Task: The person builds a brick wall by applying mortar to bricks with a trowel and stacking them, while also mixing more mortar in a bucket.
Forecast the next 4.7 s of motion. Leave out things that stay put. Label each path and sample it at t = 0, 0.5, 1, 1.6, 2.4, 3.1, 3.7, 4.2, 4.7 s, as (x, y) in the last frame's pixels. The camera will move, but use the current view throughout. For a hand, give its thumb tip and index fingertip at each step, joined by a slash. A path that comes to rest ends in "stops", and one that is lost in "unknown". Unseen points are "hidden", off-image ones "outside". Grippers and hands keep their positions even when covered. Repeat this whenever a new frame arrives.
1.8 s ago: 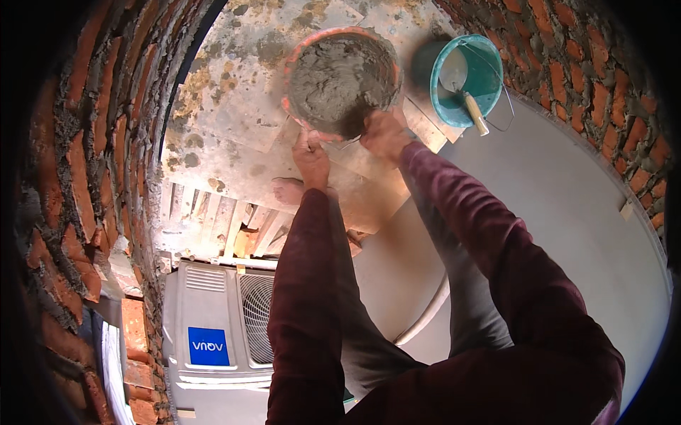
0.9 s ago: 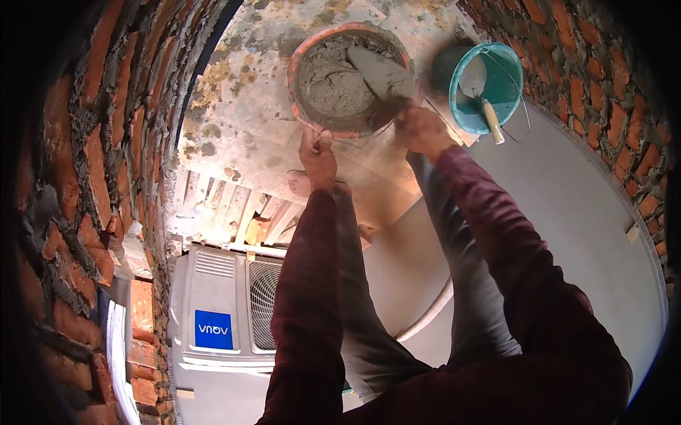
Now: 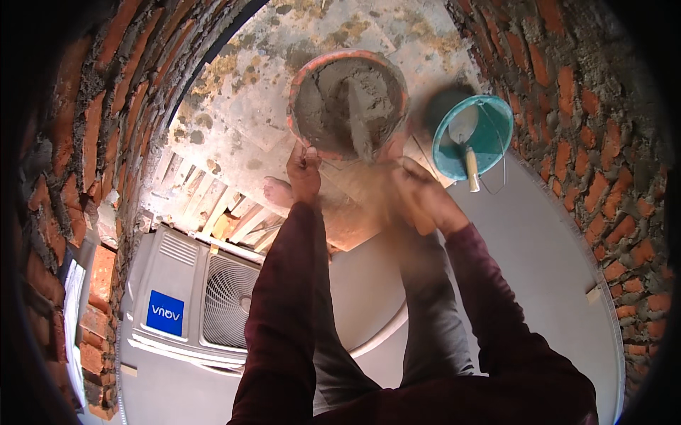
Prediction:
orange mortar bucket: (348, 105) (345, 93) (354, 74) (363, 78) (275, 95) stops
large steel trowel with wooden handle: (361, 130) (358, 127) (387, 82) (357, 107) (321, 175) hidden hidden hidden hidden
left hand: (312, 146)/(311, 135) (297, 129)/(299, 116) (297, 77)/(300, 63) (309, 96)/(311, 95) (230, 223)/(230, 213) (229, 337)/(231, 327) (271, 331)/(272, 319) (270, 336)/(266, 315) (268, 333)/(267, 316)
right hand: (398, 165)/(385, 168) (406, 165)/(391, 155) (422, 138)/(422, 127) (364, 155)/(366, 140) (387, 232)/(378, 217) unknown

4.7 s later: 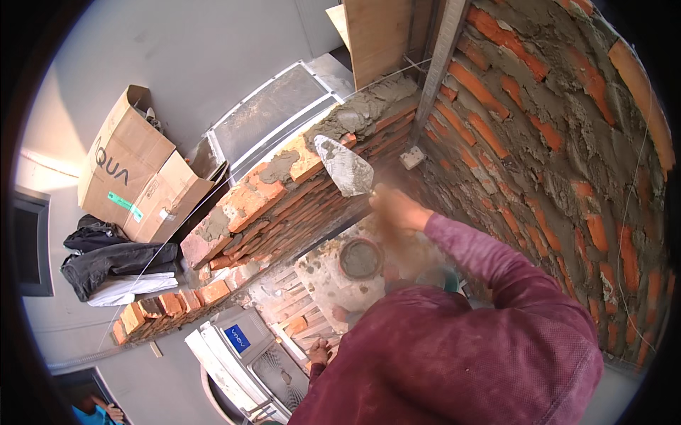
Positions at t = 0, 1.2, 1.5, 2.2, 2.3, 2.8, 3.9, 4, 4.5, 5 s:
large steel trowel with wooden handle: (348, 170) (370, 256) (366, 278) (351, 274) (352, 274) (349, 275) (336, 129) (326, 155) (338, 160) (362, 227)
left hand: (320, 341)/(321, 339) (344, 354)/(334, 344) (344, 354)/(336, 345) (343, 352)/(336, 343) (344, 352)/(337, 343) (344, 347)/(335, 338) (330, 344)/(324, 341) (321, 343)/(318, 341) (321, 337)/(319, 334) (334, 342)/(337, 343)
right hand: (373, 197)/(382, 196) (375, 266)/(378, 262) (374, 287)/(373, 285) (351, 287)/(352, 284) (353, 286)/(353, 284) (373, 289)/(368, 283) (372, 160)/(374, 152) (357, 184)/(366, 190) (372, 184)/(380, 178) (391, 246)/(397, 241)

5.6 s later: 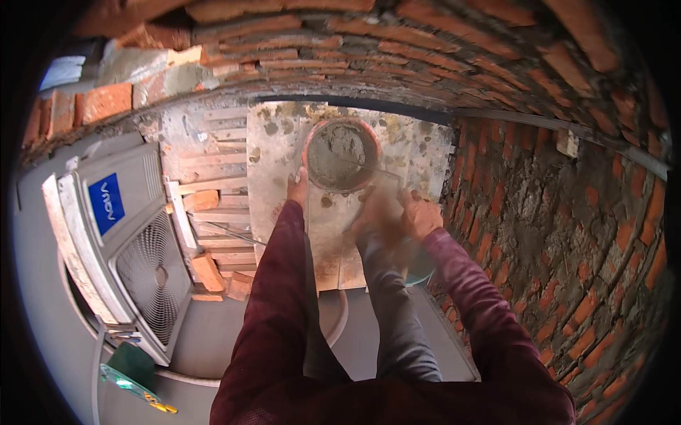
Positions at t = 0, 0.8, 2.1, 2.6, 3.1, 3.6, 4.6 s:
orange mortar bucket: (340, 154) (231, 315) (126, 393) (209, 373) outside hidden hidden
large steel trowel with wooden handle: (385, 189) (289, 303) hidden hidden (634, 94) hidden hidden
left hand: (303, 167)/(291, 174) (152, 315)/(178, 319) unknown
right hand: (405, 213)/(406, 194) (337, 313)/(325, 289) unknown

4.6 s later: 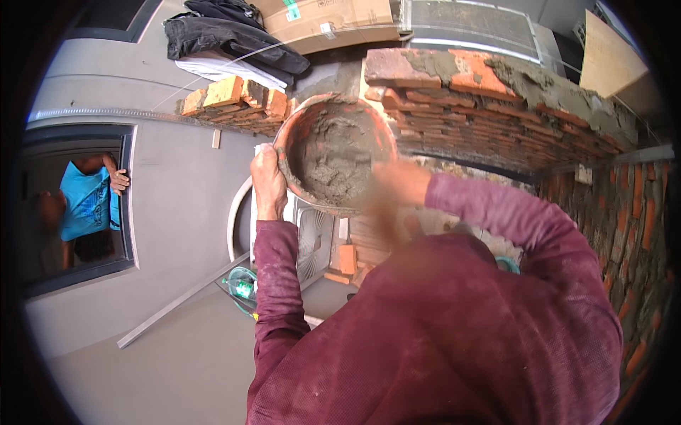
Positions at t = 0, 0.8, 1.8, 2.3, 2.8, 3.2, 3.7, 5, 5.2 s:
orange mortar bucket: (335, 154) (307, 245) (314, 183) (376, 170) (409, 160) (428, 169) (445, 166) (356, 185) (349, 189)
large steel trowel with wooden handle: (353, 165) (343, 239) (335, 213) (399, 183) (491, 70) (529, 84) (531, 117) (367, 199) (370, 149)
left hand: (264, 143)/(283, 155) (288, 273)/(302, 270) (248, 203)/(273, 200) (311, 189)/(327, 197) (354, 171)/(367, 182) (377, 172)/(386, 183) (378, 162)/(388, 172) (290, 139)/(312, 142) (294, 142)/(307, 155)
right hand: (387, 183)/(387, 180) (377, 233)/(366, 220) (385, 244)/(389, 237) (452, 214)/(440, 210) (535, 107)/(533, 91) (544, 137)/(546, 136) (547, 155)/(549, 158) (410, 208)/(412, 200) (408, 186)/(412, 177)

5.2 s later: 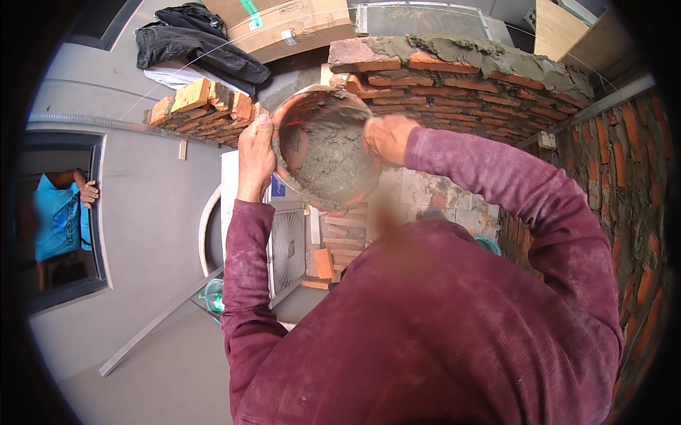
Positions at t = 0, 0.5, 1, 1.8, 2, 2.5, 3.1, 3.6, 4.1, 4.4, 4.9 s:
orange mortar bucket: (326, 148) (315, 143) (321, 149) (436, 198) (449, 189) stops
large steel trowel with wooden handle: (340, 122) (324, 167) (321, 147) (482, 248) (486, 249) (484, 239) (417, 199) (412, 180) (417, 178) (420, 177) (455, 226)
teal water bucket: (487, 245) (487, 245) (487, 245) (487, 245) (487, 245) (477, 241) (447, 211) (429, 208) (430, 209) (430, 209) (460, 224)
left hand: (268, 116)/(279, 131) (244, 120)/(266, 130) (246, 130)/(267, 135) (410, 184)/(408, 190) (423, 180)/(423, 184) (407, 219)/(407, 227) (393, 244)/(396, 244) (396, 231)/(400, 231) (402, 227)/(407, 229) (403, 227)/(407, 229) (394, 214)/(394, 218)
right hand: (381, 153)/(384, 146) (366, 176)/(371, 172) (379, 153)/(374, 141) (471, 272)/(478, 264) (470, 269)/(477, 265) (472, 263)/(476, 262) (427, 238)/(429, 229) (417, 217)/(423, 206) (424, 215)/(426, 204) (426, 214)/(427, 204) (455, 255)/(456, 249)

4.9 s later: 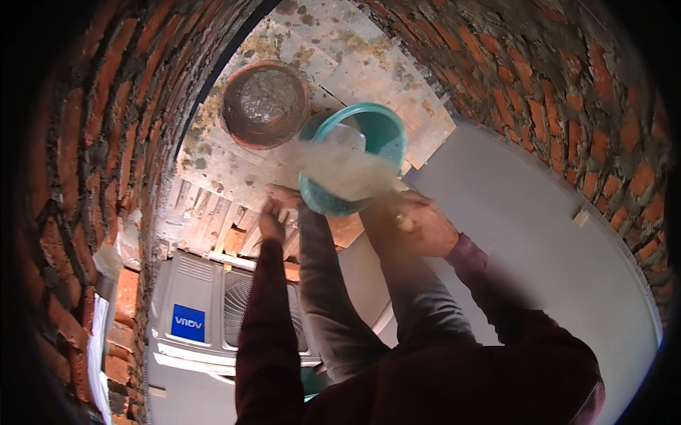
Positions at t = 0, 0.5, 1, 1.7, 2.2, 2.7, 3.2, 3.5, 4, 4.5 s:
orange mortar bucket: (266, 103) (262, 90) (211, 336) hidden outside hidden hidden hidden hidden outside
large steel trowel with wooden handle: (349, 172) (432, 96) (258, 202) (266, 422) outside outside outside outside outside outside
teal water bucket: (353, 157) (417, 117) (435, 136) stops
left hand: (268, 203)/(273, 199) (236, 123)/(254, 126) (176, 302)/(202, 311) unknown
right hand: (400, 230)/(393, 213) (440, 147)/(442, 143) (372, 207)/(355, 185) (347, 413)/(341, 405) outside outside outside/(305, 414) outside outside outside

